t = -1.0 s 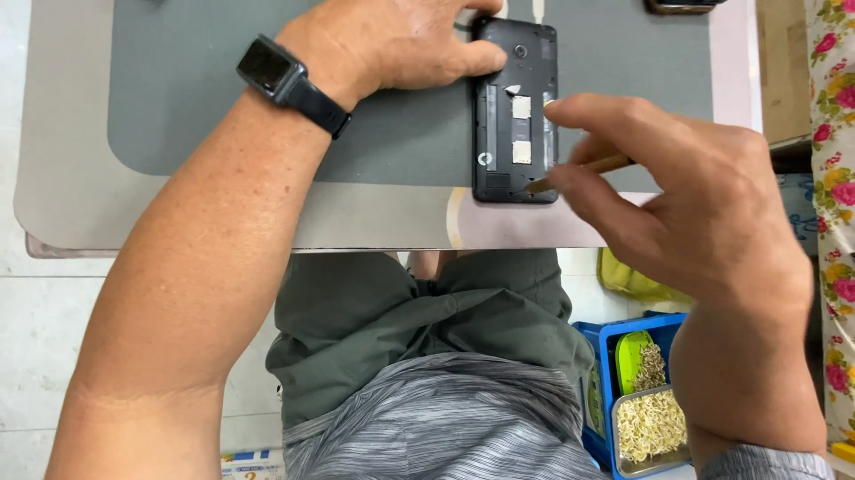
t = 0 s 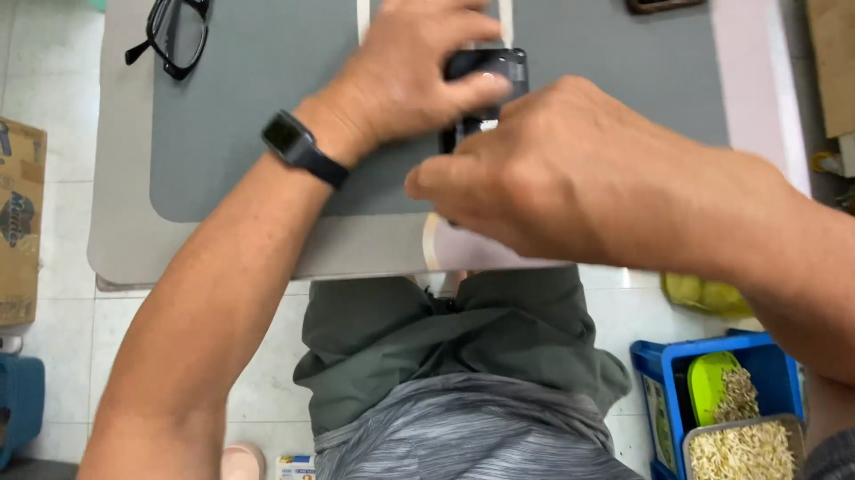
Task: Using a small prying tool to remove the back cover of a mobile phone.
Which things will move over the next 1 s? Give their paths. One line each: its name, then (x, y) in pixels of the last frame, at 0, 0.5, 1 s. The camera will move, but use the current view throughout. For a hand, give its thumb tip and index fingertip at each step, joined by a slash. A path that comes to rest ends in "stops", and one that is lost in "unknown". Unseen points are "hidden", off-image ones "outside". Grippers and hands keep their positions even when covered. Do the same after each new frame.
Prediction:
black phone with exposed back: (485, 131) (490, 182) (488, 125)
left hand: (500, 82)/(496, 48) (555, 245)/(534, 212) (558, 80)/(541, 36)
right hand: (434, 225)/(484, 201) (510, 328)/(473, 315) (510, 171)/(494, 151)

